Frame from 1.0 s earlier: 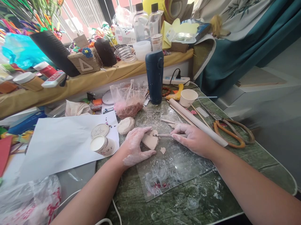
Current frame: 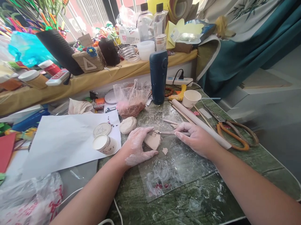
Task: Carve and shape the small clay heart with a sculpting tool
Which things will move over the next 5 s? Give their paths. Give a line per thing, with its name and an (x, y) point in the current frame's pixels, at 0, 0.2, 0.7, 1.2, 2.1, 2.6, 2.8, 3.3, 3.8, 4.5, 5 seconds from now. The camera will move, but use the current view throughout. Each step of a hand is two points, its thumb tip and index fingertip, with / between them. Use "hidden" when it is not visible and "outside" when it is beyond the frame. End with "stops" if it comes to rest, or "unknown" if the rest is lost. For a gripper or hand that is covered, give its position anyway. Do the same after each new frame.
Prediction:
small clay heart: (153, 140) (153, 140) (152, 140) (152, 140) (154, 137) (154, 139) (155, 138) (153, 135) (153, 140) (153, 143) (153, 150)
metal-tipped sculpting tool: (173, 133) (172, 134) (172, 135) (172, 135) (173, 138) (174, 136) (173, 132) (174, 130) (175, 129) (176, 129) (178, 127)
left hand: (156, 153)/(155, 130) (156, 153)/(155, 130) (156, 153)/(155, 129) (156, 153)/(155, 129) (157, 146)/(159, 139) (154, 142)/(156, 142) (158, 147)/(164, 146) (164, 157)/(169, 156) (158, 152)/(155, 130) (160, 156)/(154, 134) (157, 171)/(154, 135)
right hand: (175, 134)/(175, 135) (174, 134)/(174, 136) (175, 136)/(173, 137) (174, 137)/(172, 138) (176, 138)/(175, 139) (177, 133)/(180, 137) (177, 129)/(179, 132) (177, 128)/(178, 131) (179, 127)/(181, 129) (185, 122)/(182, 124) (186, 123)/(185, 124)

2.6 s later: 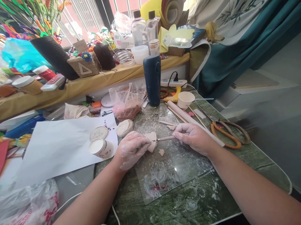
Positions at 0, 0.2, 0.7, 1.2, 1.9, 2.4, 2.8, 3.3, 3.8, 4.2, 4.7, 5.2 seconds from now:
small clay heart: (150, 141) (151, 140) (150, 137) (149, 142) (150, 145) (150, 152) (149, 153) (152, 153) (148, 151) (144, 149) stops
metal-tipped sculpting tool: (170, 137) (169, 133) (170, 132) (170, 130) (171, 130) (173, 128) (174, 127) (179, 123) (178, 126) (176, 134) (170, 140) (170, 142)
left hand: (150, 144)/(152, 144) (154, 149)/(160, 148) (161, 159)/(166, 157) (155, 154)/(151, 132) (157, 158)/(151, 136) (154, 173)/(150, 137) (152, 170)/(146, 136) (158, 172)/(159, 143) (148, 161)/(154, 138) (139, 160)/(150, 138) (138, 157)/(150, 139) (138, 158)/(149, 135)
right hand: (173, 134)/(176, 138) (172, 131)/(175, 134) (173, 129)/(174, 132) (174, 129)/(177, 130) (179, 123)/(178, 125) (180, 124)/(180, 125) (179, 121)/(176, 121) (187, 122)/(183, 122) (189, 122)/(185, 124) (180, 125)/(180, 130) (170, 138)/(171, 141) (171, 141)/(172, 143)

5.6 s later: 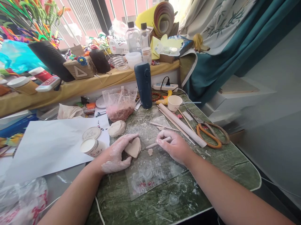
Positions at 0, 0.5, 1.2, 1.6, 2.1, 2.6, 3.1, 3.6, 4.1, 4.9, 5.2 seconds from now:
metal-tipped sculpting tool: (157, 143) (157, 141) (160, 135) (146, 134) (150, 134) stops
left hand: (127, 157)/(138, 136) (127, 156)/(136, 135) (135, 155)/(134, 135) (135, 156)/(136, 136) (138, 156)/(137, 135) stops
right hand: (158, 142)/(159, 144) (159, 137)/(161, 141) (164, 130)/(162, 134) (145, 130)/(150, 132) (149, 130)/(151, 132) (151, 129)/(151, 132) (150, 129)/(151, 133) (151, 130)/(155, 131) stops

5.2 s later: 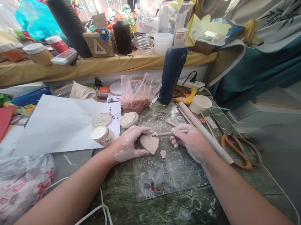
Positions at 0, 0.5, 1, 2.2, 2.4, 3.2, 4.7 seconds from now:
metal-tipped sculpting tool: (169, 133) (169, 133) (169, 134) (169, 135) (169, 135) (172, 136) (178, 147)
left hand: (149, 154)/(152, 132) (149, 154)/(152, 131) (149, 155)/(152, 131) (149, 154)/(152, 131) (149, 154)/(151, 131) (149, 156)/(155, 132) (153, 158)/(158, 131)
right hand: (170, 128)/(173, 133) (170, 128)/(172, 133) (169, 128)/(172, 133) (169, 129)/(173, 134) (169, 129)/(173, 134) (173, 130)/(178, 134) (185, 149)/(184, 148)

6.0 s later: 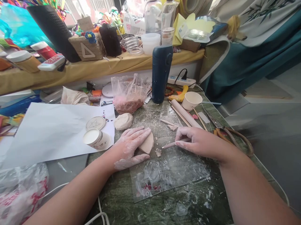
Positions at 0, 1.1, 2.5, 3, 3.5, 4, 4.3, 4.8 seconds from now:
small clay heart: (147, 142) (145, 142) (147, 138) (148, 137) (148, 138) (147, 137) stops
metal-tipped sculpting tool: (172, 144) (174, 123) (177, 123) (175, 125) (176, 124) (174, 126) (173, 129) (172, 129)
left hand: (148, 157)/(152, 130) (142, 153)/(148, 131) (148, 153)/(153, 129) (149, 153)/(155, 131) (150, 154)/(156, 132) (149, 148)/(150, 125) (144, 146)/(150, 128) (147, 140)/(152, 129)
right hand: (177, 144)/(179, 146) (177, 118)/(175, 124) (176, 120)/(175, 122) (176, 119)/(176, 125) (177, 118)/(172, 123) (174, 121)/(173, 126) (169, 128)/(164, 129) (168, 128)/(162, 128)

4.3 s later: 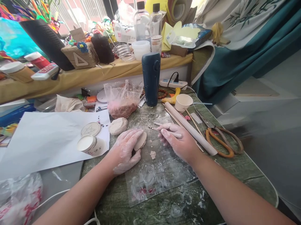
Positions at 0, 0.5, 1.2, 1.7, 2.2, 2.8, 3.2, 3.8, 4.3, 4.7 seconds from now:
small clay heart: (140, 141) (141, 140) (139, 142) (139, 143) (138, 141) (140, 142) (140, 146) (141, 146) (138, 147) (137, 143)
left hand: (139, 150)/(144, 132) (142, 144)/(146, 133) (143, 147)/(144, 132) (139, 150)/(143, 131) (140, 149)/(138, 129) (144, 153)/(144, 131) (143, 157)/(146, 133) (146, 159)/(141, 130) (139, 154)/(138, 132) (141, 158)/(138, 131)
right hand: (162, 131)/(158, 132) (160, 131)/(156, 131) (161, 129)/(156, 130) (161, 128)/(157, 130) (161, 128)/(158, 130) (160, 129)/(159, 134) (162, 129)/(161, 132) (167, 122)/(166, 127) (167, 123)/(164, 126) (165, 123)/(164, 128)

